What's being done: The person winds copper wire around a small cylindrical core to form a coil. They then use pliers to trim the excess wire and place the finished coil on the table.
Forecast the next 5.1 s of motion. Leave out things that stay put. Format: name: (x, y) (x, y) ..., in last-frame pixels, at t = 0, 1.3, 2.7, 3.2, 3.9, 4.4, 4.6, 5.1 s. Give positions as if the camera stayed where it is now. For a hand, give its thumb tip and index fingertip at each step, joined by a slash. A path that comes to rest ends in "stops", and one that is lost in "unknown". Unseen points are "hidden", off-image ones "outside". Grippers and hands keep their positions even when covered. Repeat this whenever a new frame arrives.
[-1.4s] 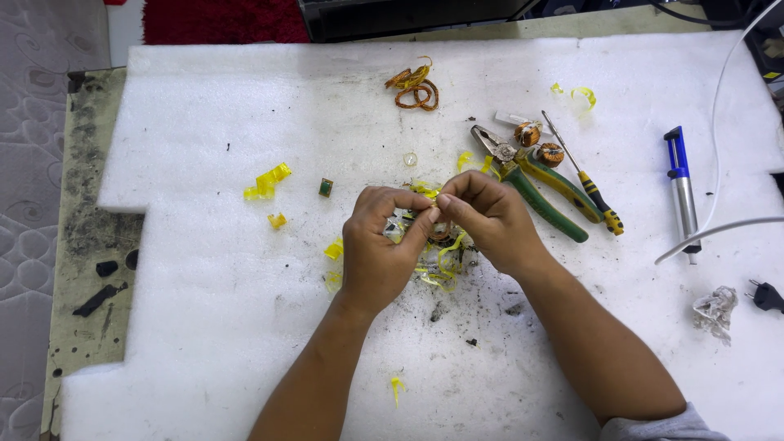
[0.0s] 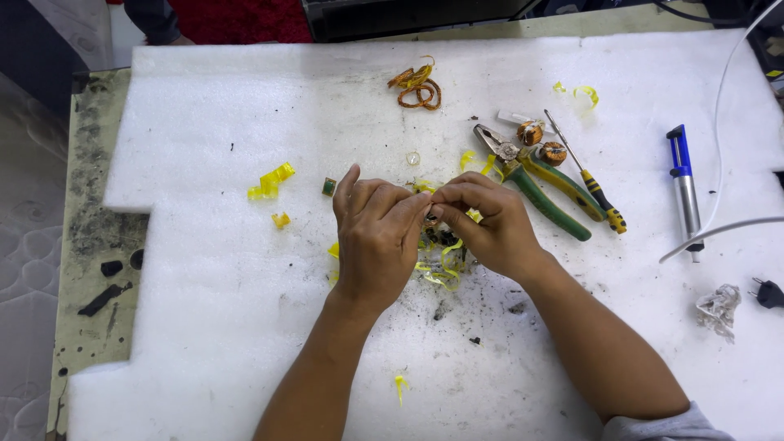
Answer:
copper toroid coil: (530, 132) (530, 132) (530, 132) (534, 137) (426, 196) (433, 190) (417, 191) (402, 187)
small copper wire winding with yellow tape: (431, 208) (423, 189) (424, 104) stops
left hand: (428, 202)/(430, 196) (421, 196)/(421, 199) (395, 185)/(396, 166) (420, 196)/(425, 185) (440, 216)/(423, 174) (430, 204)/(438, 172) (399, 183)/(424, 179) (387, 192)/(412, 167)
right hand: (431, 205)/(429, 198) (438, 201)/(436, 190) (529, 138)/(533, 120) (516, 144)/(520, 117) (442, 208)/(438, 183) (531, 216)/(547, 186) (537, 219)/(559, 198) (547, 195)/(562, 209)

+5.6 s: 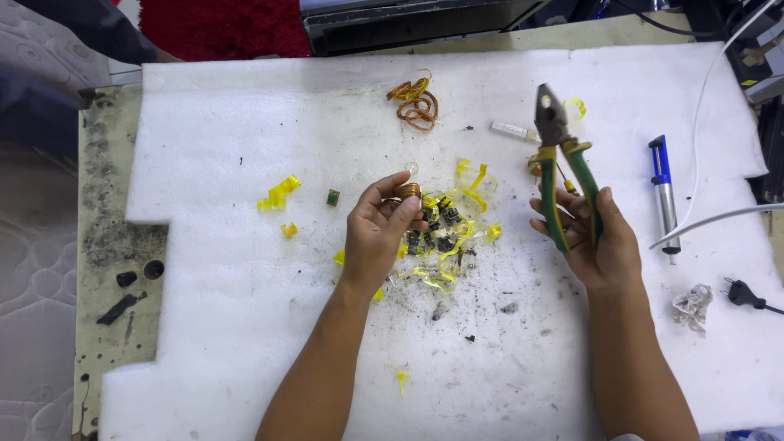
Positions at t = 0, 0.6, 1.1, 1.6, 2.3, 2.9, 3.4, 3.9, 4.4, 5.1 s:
green and yellow pliers: (564, 162) (580, 156) (618, 149) (560, 193) (512, 218) (482, 246) (472, 251) (474, 250) (477, 253) (466, 255)
copper toroid coil: (408, 195) (448, 171) (480, 152) stops
copper toroid coil: (535, 165) (535, 165) (548, 154) (407, 197) (420, 183) (431, 193) (426, 191) (429, 193) (430, 193) (415, 198)
left hand: (413, 201)/(408, 176) (483, 158)/(488, 141) (548, 166)/(544, 143) (392, 185)/(426, 183) (413, 192)/(415, 165) (435, 204)/(436, 173) (426, 202)/(426, 175) (431, 209)/(425, 172) (428, 207)/(424, 173) (396, 192)/(419, 167)
right hand: (607, 193)/(583, 224) (583, 191)/(565, 193) (635, 194)/(602, 222) (546, 237)/(544, 220) (520, 261)/(506, 214) (500, 291)/(486, 245) (495, 296)/(482, 256) (492, 291)/(479, 249) (494, 293)/(481, 250) (483, 290)/(472, 252)

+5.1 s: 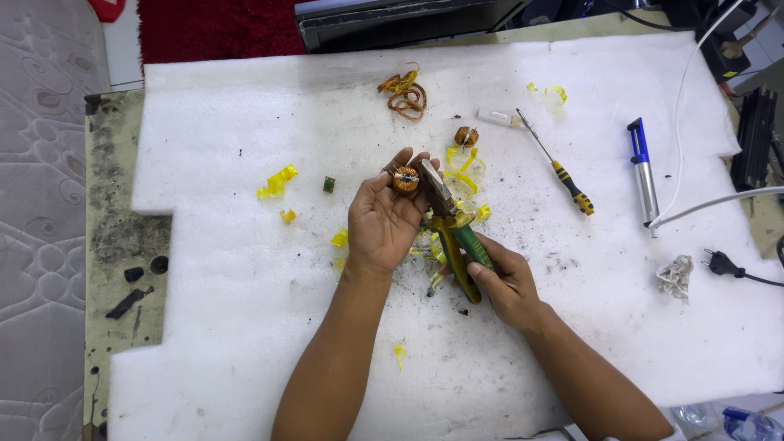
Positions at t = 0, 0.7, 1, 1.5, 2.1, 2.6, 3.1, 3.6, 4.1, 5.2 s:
green and yellow pliers: (454, 229) (448, 229) (481, 225) (486, 197) (598, 123) (604, 124) (652, 125) (640, 124) stops
copper toroid coil: (405, 179) (411, 172) (417, 178) (403, 180) (364, 177) (366, 173) (352, 162) (357, 156) (367, 162) (351, 159)
yellow and black screwdriver: (561, 173) (561, 173) (561, 173) (561, 173) (561, 173) (582, 135) (629, 137) (627, 162) stops
small white tube: (499, 118) (499, 118) (499, 118) (499, 118) (499, 118) (499, 118) (499, 118) (531, 107) (614, 118) (614, 125)
blue and silver desoldering pump: (643, 174) (643, 174) (643, 174) (643, 174) (643, 174) (655, 182) (697, 199) (689, 190) stops
left hand: (388, 175)/(408, 151) (413, 177)/(417, 141) (408, 176)/(413, 142) (392, 172)/(399, 155) (347, 168)/(371, 156) (358, 167)/(368, 153) (342, 159)/(348, 144) (365, 152)/(356, 145) (355, 152)/(358, 146) (346, 154)/(341, 147)
right hand: (473, 264)/(461, 230) (468, 268)/(459, 231) (495, 274)/(486, 229) (501, 240)/(500, 206) (578, 144)/(600, 142) (582, 151)/(608, 144) (623, 143)/(662, 122) (542, 122)/(542, 110) (624, 131)/(624, 125) (473, 194)/(477, 180)

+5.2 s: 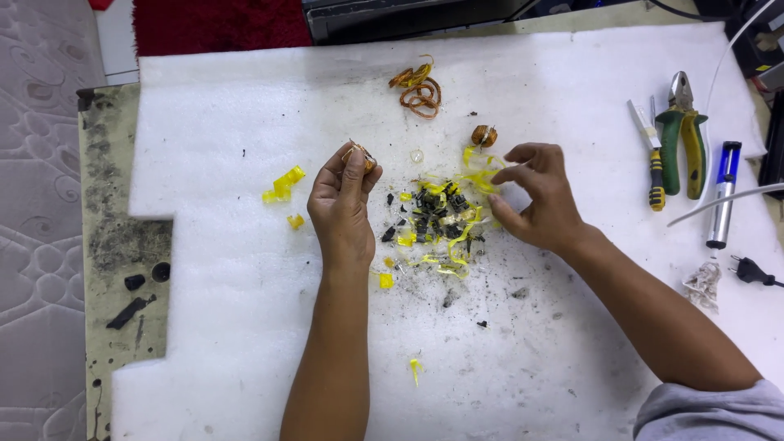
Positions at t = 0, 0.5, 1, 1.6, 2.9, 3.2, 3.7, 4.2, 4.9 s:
copper toroid coil: (484, 136) (484, 136) (484, 136) (539, 115) hidden (642, 94) stops
copper toroid coil: (361, 158) (345, 155) (329, 154) (364, 154) hidden (638, 76) stops
bundle of copper wire loops: (416, 89) (416, 89) (416, 89) (416, 89) (416, 89) (407, 90) (503, 98) (621, 107) (621, 107)
pile of yellow tape scraps and black fragments: (440, 214) (424, 218) (365, 216) (396, 219) (379, 209) (382, 211) (382, 211) (384, 217) (354, 223)
left hand: (359, 155)/(352, 147) (334, 153)/(330, 143) (326, 156)/(315, 143) (378, 165)/(349, 143) (441, 213)/(409, 176) (410, 195)/(366, 156) (311, 155)/(252, 148) (356, 166)/(334, 150) (357, 197)/(340, 168)
right hand: (492, 196)/(495, 181) (419, 294)/(430, 185) (342, 256)/(339, 161) (522, 118)/(526, 98) (574, 83)/(621, 58) (386, 120)/(398, 50) (531, 77)/(538, 83) (468, 266)/(475, 165) (332, 261)/(340, 165)

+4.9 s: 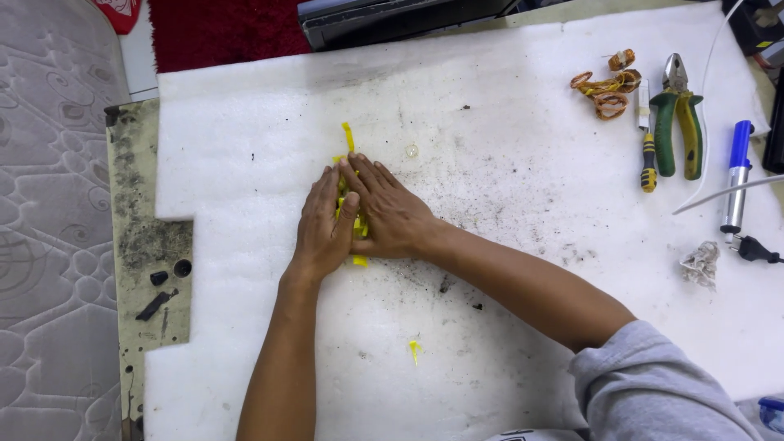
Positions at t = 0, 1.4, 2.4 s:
pile of yellow tape scraps and black fragments: (350, 214) (341, 247) (295, 226)
left hand: (354, 191)/(340, 166) (298, 220)/(299, 199) (291, 235)/(269, 199)
right hand: (336, 253)/(341, 163) (382, 274)/(370, 215) (283, 246)/(295, 190)

